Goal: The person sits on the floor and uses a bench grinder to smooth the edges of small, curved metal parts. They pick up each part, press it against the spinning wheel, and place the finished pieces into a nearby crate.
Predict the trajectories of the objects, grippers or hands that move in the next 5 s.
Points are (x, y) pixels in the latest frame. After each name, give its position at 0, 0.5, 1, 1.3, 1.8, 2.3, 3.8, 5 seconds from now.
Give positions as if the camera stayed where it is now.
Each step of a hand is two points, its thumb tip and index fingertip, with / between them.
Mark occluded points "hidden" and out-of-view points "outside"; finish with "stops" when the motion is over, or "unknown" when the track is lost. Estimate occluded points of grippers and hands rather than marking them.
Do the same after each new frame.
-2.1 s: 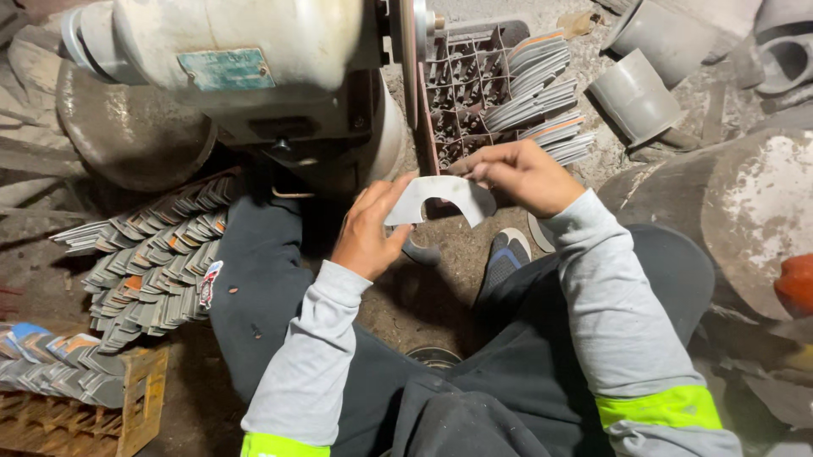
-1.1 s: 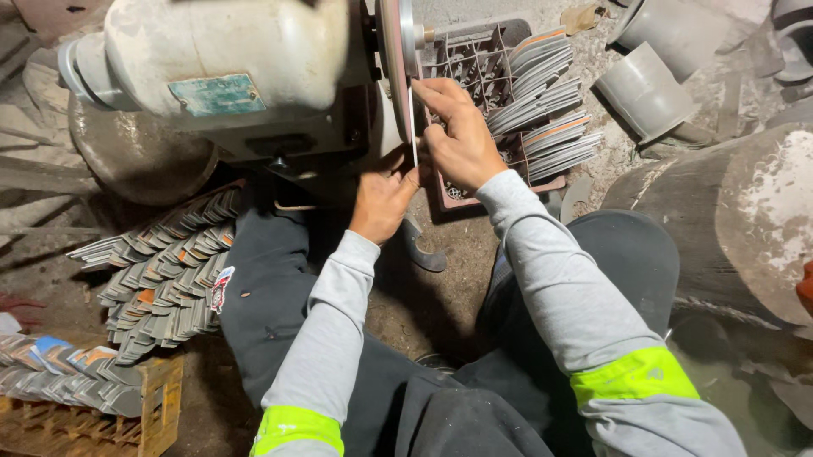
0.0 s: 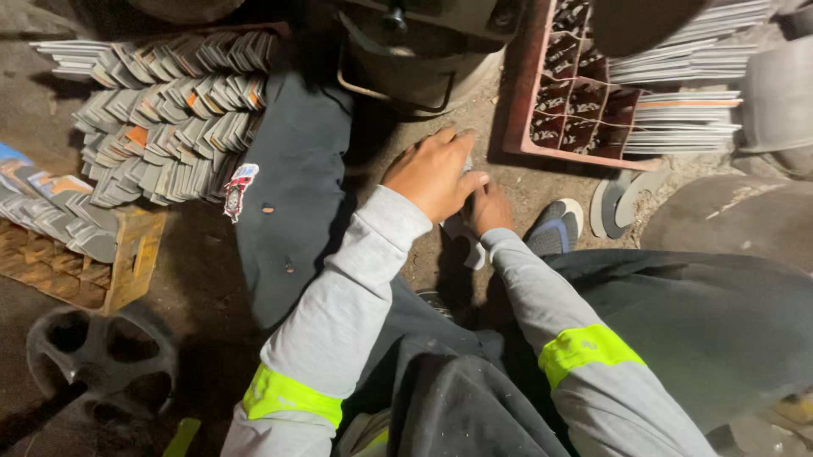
orange and gray curved metal plate: hidden hidden (598, 192) (617, 62) (621, 84) (626, 66) (634, 30) (611, 163)
left hand: (481, 180)/(472, 137) (480, 169)/(467, 129) (561, 234)/(569, 214) (592, 147)/(592, 115) (597, 178)/(594, 121) (592, 159)/(597, 129) (621, 89)/(622, 80) (582, 237)/(614, 123)
right hand: (469, 209)/(476, 190) (475, 173)/(483, 157) (664, 173)/(659, 145) (635, 76)/(669, 3) (656, 113)/(672, 35) (646, 100)/(672, 10) (652, 39)/outside (670, 120)/(676, 95)

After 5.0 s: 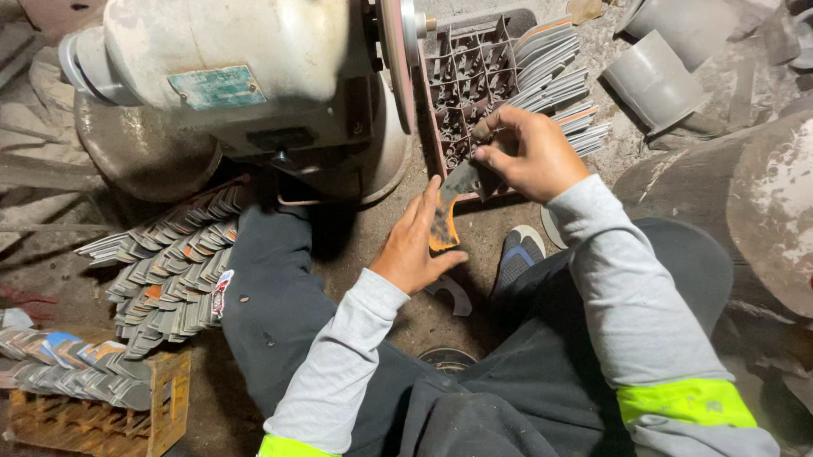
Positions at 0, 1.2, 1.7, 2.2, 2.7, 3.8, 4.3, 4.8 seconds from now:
orange and gray curved metal plate: (452, 194) (423, 179) (418, 130) (455, 193) (422, 126) (430, 123) (422, 140) (432, 140)
left hand: (465, 253)/(435, 169) (431, 240)/(395, 177) (433, 197)/(429, 153) (437, 241)/(431, 194) (433, 185)/(418, 155) (436, 179)/(431, 155) (434, 217)/(439, 192) (437, 213)/(430, 180)
right hand: (477, 153)/(478, 136) (477, 192)/(448, 169) (439, 145)/(419, 98) (463, 166)/(463, 167) (441, 121)/(426, 86) (451, 128)/(434, 89) (445, 164)/(429, 121) (454, 166)/(432, 125)

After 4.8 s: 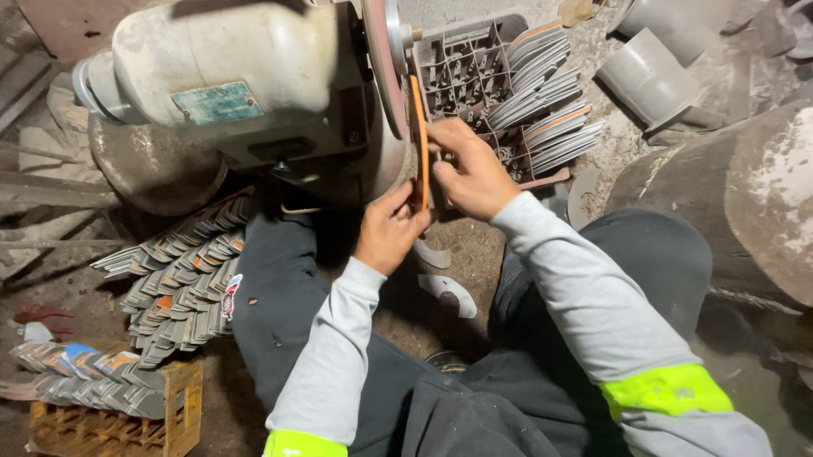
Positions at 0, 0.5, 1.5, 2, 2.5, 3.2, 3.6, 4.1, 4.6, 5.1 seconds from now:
orange and gray curved metal plate: (420, 142) (410, 125) (437, 157) (410, 144) (421, 167) (424, 170) (399, 148) (441, 181) (419, 120) (405, 138)
left hand: (431, 214)/(423, 182) (421, 176)/(429, 166) (456, 220)/(431, 172) (424, 187)/(430, 161) (438, 228)/(412, 181) (441, 233)/(416, 182) (421, 204)/(420, 165) (410, 219)/(384, 168) (435, 189)/(429, 159) (422, 191)/(424, 171)
right hand: (444, 166)/(420, 127) (429, 136)/(413, 95) (446, 147)/(441, 127) (435, 143)/(408, 102) (460, 177)/(428, 150) (460, 180)/(431, 154) (431, 152)/(403, 114) (470, 187)/(468, 179) (437, 143)/(420, 106) (431, 160)/(407, 109)

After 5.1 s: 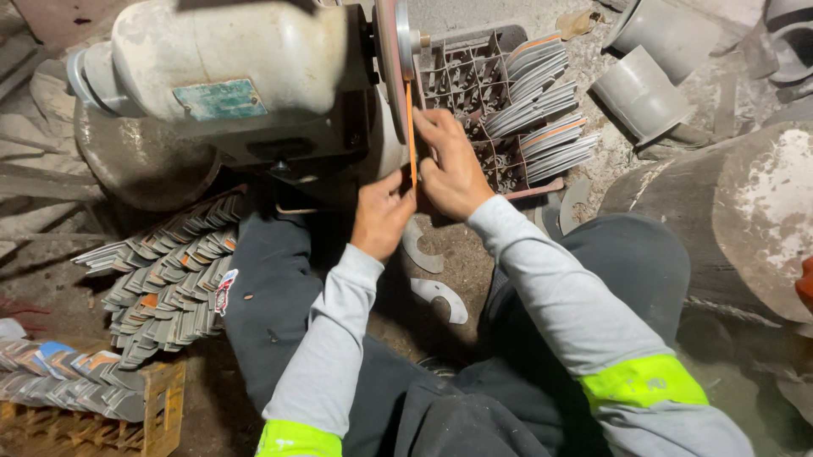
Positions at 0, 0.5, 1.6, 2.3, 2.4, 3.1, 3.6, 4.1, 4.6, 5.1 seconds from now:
orange and gray curved metal plate: (412, 137) (447, 186) (428, 194) (441, 282) (447, 294) stops
gray curved metal plate: (418, 253) (418, 253) (418, 253) (418, 253) (418, 253) (373, 229) hidden (496, 55) hidden (452, 83)
left hand: (423, 191)/(426, 172) (423, 242)/(413, 206) (426, 253)/(425, 220) (406, 242)/(389, 206) (407, 245)/(392, 209) (404, 233)/(385, 203) (462, 256)/(470, 238) (431, 169)/(431, 155) (431, 236)/(414, 193) (434, 166)/(438, 160)
right hand: (434, 160)/(414, 109) (470, 194)/(450, 172) (465, 214)/(433, 175) (445, 273)/(437, 262) (450, 270)/(449, 261) (436, 226)/(438, 210) (485, 157)/(469, 135) (448, 116)/(426, 73) (492, 185)/(465, 153) (449, 123)/(427, 80)

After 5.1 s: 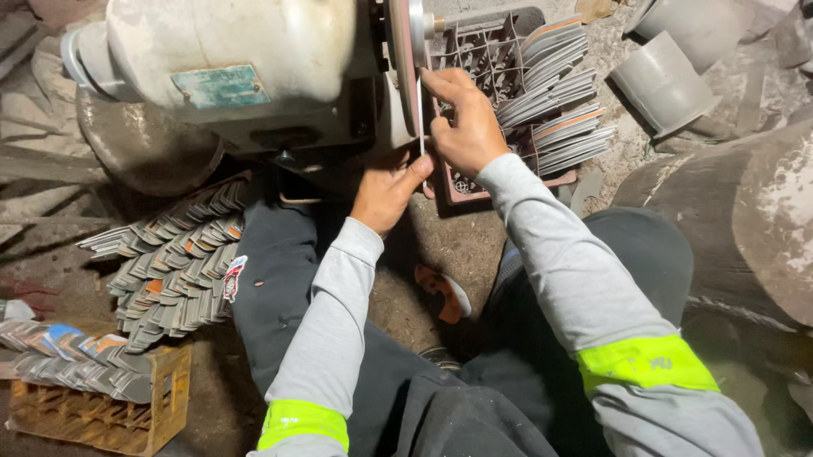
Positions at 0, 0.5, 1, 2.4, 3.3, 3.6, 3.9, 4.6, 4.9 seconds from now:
gray curved metal plate: (420, 117) (429, 176) (431, 138) (450, 194) (418, 148) (428, 183) (422, 134) (417, 189) (421, 183)
left hand: (428, 163)/(432, 157) (435, 235)/(425, 200) (438, 204)/(446, 196) (451, 254)/(417, 184) (433, 212)/(439, 181) (447, 246)/(404, 192) (439, 197)/(444, 176) (399, 240)/(378, 183) (413, 245)/(381, 181)
right hand: (444, 119)/(422, 72) (457, 191)/(432, 147) (456, 162)/(432, 112) (484, 195)/(470, 164) (447, 169)/(424, 121) (478, 193)/(451, 167) (443, 153)/(423, 110) (489, 212)/(457, 190) (485, 193)/(458, 176)

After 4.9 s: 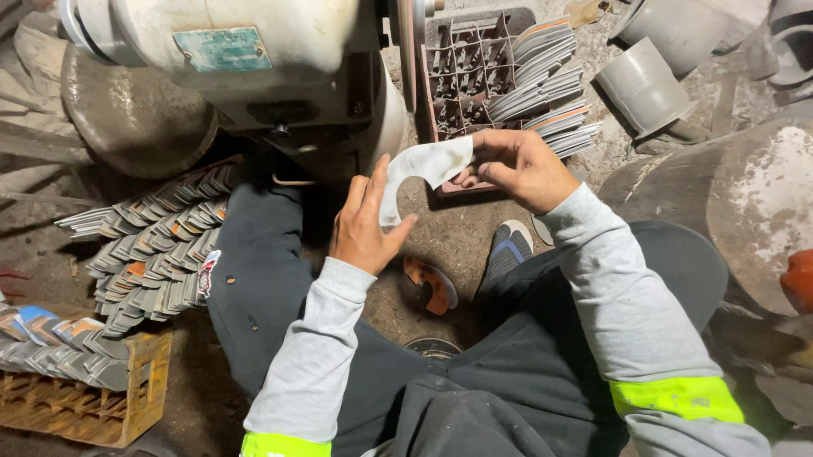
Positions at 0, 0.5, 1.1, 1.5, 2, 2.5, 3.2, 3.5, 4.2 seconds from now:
gray curved metal plate: (448, 287) (448, 287) (448, 287) (448, 287) (448, 287) (448, 287) (448, 287) (441, 284) (431, 280)
gray curved metal plate: (419, 164) (418, 113) (458, 167) (440, 146) (412, 101) (442, 178) (427, 207) (420, 251) (431, 277)
left hand: (411, 220)/(382, 154) (433, 170)/(438, 154) (430, 213)/(403, 167) (452, 206)/(449, 180) (422, 129)/(426, 129) (399, 218)/(402, 175) (409, 220)/(417, 201) (387, 204)/(371, 175) (394, 212)/(381, 184)
right hand: (481, 168)/(455, 152) (445, 127)/(420, 81) (462, 171)/(465, 166) (461, 139)/(446, 123) (436, 88)/(421, 50) (490, 178)/(458, 158) (449, 208)/(448, 197) (448, 262)/(449, 249) (433, 294)/(433, 278)

